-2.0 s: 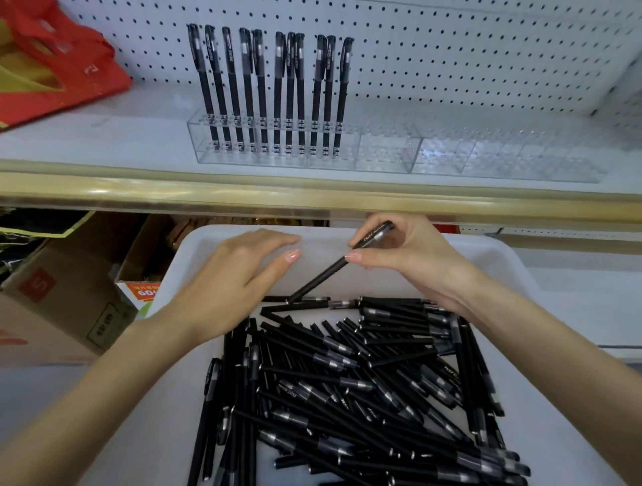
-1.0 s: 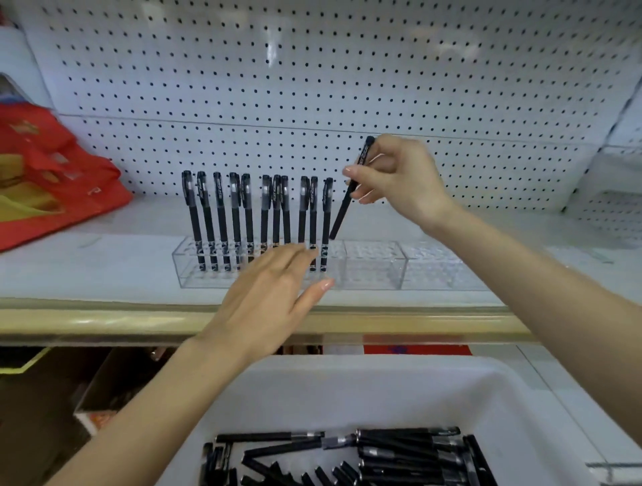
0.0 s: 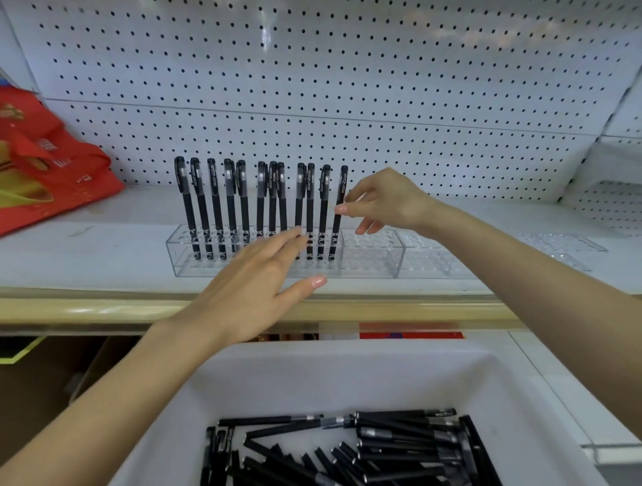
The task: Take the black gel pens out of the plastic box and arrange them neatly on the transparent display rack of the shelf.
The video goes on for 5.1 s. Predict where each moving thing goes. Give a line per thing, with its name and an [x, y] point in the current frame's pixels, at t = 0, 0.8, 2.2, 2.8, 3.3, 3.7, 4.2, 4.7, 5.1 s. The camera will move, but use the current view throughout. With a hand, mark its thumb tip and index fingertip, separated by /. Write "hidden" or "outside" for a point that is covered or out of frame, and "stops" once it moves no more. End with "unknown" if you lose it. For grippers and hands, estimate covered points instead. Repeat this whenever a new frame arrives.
black gel pen: hidden hidden [371, 335] [386, 175] [357, 204] [351, 213] stops
left hand: [325, 277]/[313, 224] [281, 421]/[280, 340] [357, 381]/[350, 380] [350, 284]/[328, 252] [347, 275]/[327, 241] [346, 274]/[334, 227] [345, 309]/[337, 248] [218, 438]/[220, 354] [216, 431]/[204, 360]
right hand: [334, 208]/[345, 208] outside/[303, 451] [383, 328]/[373, 318] [393, 155]/[396, 158] [351, 188]/[363, 194] [345, 200]/[365, 207] [358, 235]/[364, 229] outside outside

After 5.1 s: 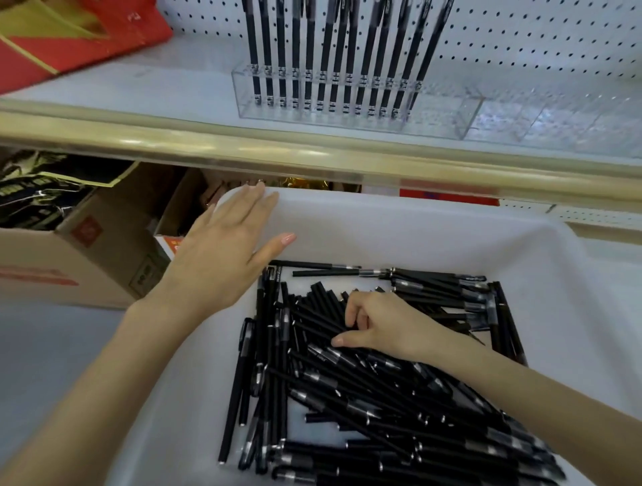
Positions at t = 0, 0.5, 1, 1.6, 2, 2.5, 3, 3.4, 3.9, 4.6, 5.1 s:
black gel pen: [341, 329] [338, 329] [376, 241] [518, 29] outside [446, 55] stops
black gel pen: hidden hidden hidden hidden hidden hidden hidden hidden [368, 349] [375, 332] [408, 227]
left hand: [289, 233]/[272, 191] [288, 234]/[272, 191] [333, 217]/[333, 178] [444, 113]/[435, 64] [431, 123]/[406, 96] [434, 142]/[402, 104] [445, 126]/[425, 58] [409, 208]/[388, 144] [301, 359]/[269, 307] [280, 339]/[252, 316] [355, 172]/[371, 175]
right hand: [328, 341]/[347, 325] [334, 333]/[347, 333] [387, 231]/[394, 231] [541, 1]/outside outside [445, 29]/outside [448, 43]/[458, 16] [462, 161]/[457, 138] [368, 377]/[368, 335] [371, 344]/[381, 347] [412, 246]/[392, 251]

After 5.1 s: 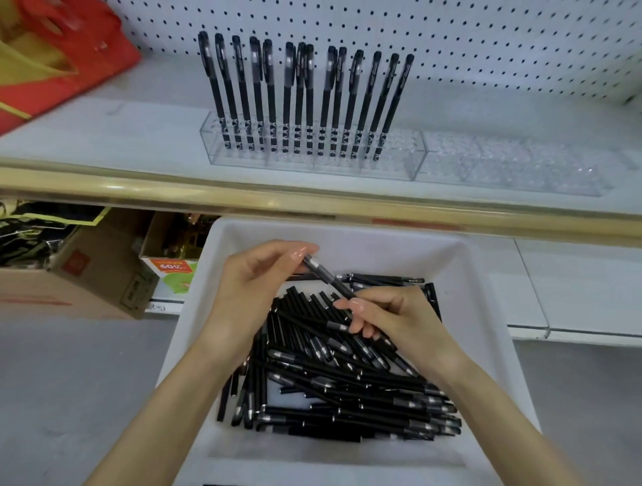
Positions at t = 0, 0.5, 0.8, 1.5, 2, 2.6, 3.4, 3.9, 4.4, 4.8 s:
black gel pen: [346, 294] [399, 237] [484, 107] [417, 101] [405, 111] stops
black gel pen: hidden hidden hidden hidden hidden hidden [320, 328] [317, 323] [364, 241] [419, 171]
left hand: [303, 252]/[318, 248] [394, 161]/[397, 163] [398, 169]/[381, 132] [380, 195]/[365, 132] [381, 196]/[365, 135] [367, 219]/[363, 172] [312, 276]/[300, 230] [305, 276]/[296, 230] [346, 259]/[347, 240] [391, 204]/[399, 204]
right hand: [351, 305]/[336, 308] [381, 221]/[377, 213] [493, 92]/[488, 88] [418, 91]/[418, 88] [402, 107]/[421, 109] [395, 210]/[396, 196] [308, 337]/[319, 321] [312, 327]/[323, 321] [368, 236]/[377, 237] [434, 158]/[420, 158]

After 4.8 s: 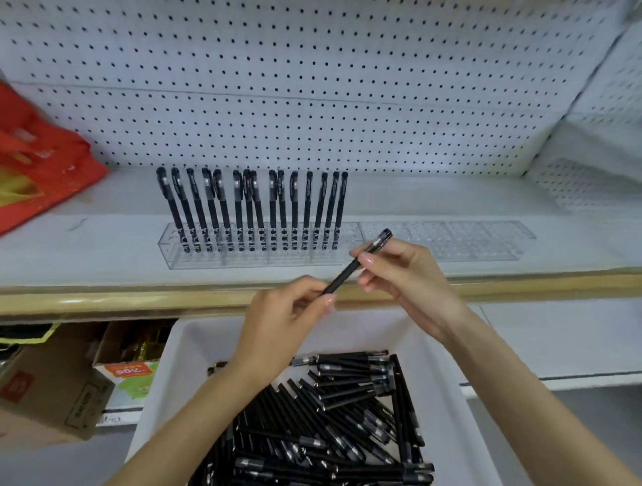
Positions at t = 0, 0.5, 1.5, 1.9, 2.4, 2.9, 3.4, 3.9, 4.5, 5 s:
black gel pen: [351, 269] [373, 182] [352, 208] stops
black gel pen: hidden hidden hidden hidden [288, 454] [295, 471] [292, 402] [339, 322] [401, 183] [387, 194]
left hand: [333, 298]/[339, 298] [341, 256]/[331, 223] [324, 284]/[317, 232] [238, 395]/[227, 341] [182, 474]/[169, 407] [200, 475]/[187, 406] [255, 402]/[265, 384] [297, 362]/[301, 365] [326, 265]/[313, 228] [331, 266]/[316, 225]
right hand: [360, 259]/[351, 257] [370, 174]/[375, 173] [358, 231]/[368, 223] [283, 410]/[285, 387] [269, 479]/[280, 444] [289, 484]/[298, 463] [296, 407]/[297, 403] [354, 313]/[349, 304] [411, 175]/[415, 165] [386, 185]/[388, 178]

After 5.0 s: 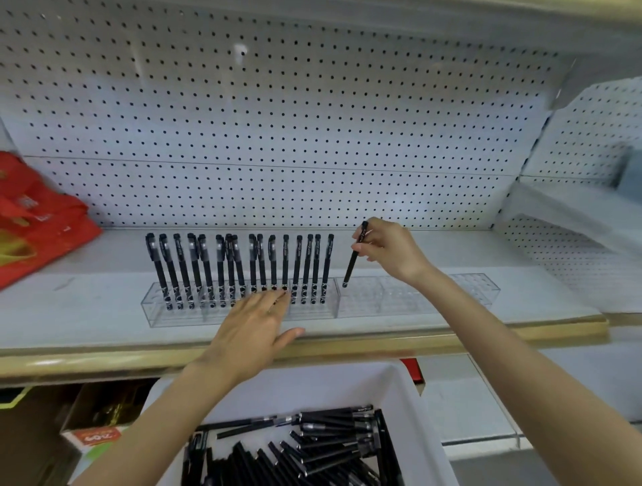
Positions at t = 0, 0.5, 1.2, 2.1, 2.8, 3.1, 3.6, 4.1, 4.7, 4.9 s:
black gel pen: [355, 255] [348, 268] stops
black gel pen: hidden hidden hidden outside outside [281, 480] [382, 321] [374, 247] [361, 264] [356, 268]
left hand: [305, 324]/[292, 283] [309, 330]/[291, 287] [283, 410]/[272, 348] outside outside [253, 459]/[259, 447] [359, 299]/[356, 288] [360, 328]/[354, 281] [357, 334]/[350, 283] [357, 336]/[349, 284]
right hand: [355, 246]/[357, 240] [346, 264]/[347, 259] [318, 388]/[317, 352] outside outside outside [375, 317]/[376, 317] [368, 246]/[390, 233] [358, 270]/[362, 263] [354, 274]/[360, 274]

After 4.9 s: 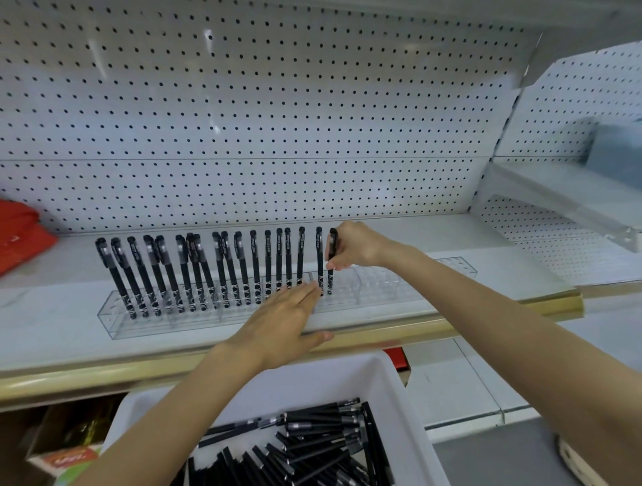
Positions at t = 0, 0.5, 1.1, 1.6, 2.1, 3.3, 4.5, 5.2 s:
black gel pen: hidden hidden hidden [323, 468] outside [361, 242] [344, 256] [345, 260]
left hand: [334, 331]/[324, 278] [330, 337]/[322, 279] [243, 446]/[237, 379] [240, 441]/[234, 385] [226, 440]/[229, 390] [341, 321]/[332, 274] [347, 340]/[330, 276] [346, 339]/[330, 276]
right hand: [329, 267]/[335, 266] [348, 297]/[354, 266] [293, 478]/[297, 437] [292, 477]/[304, 457] [274, 452]/[274, 474] [363, 231]/[363, 232] [340, 251]/[345, 247] [339, 263]/[350, 257]

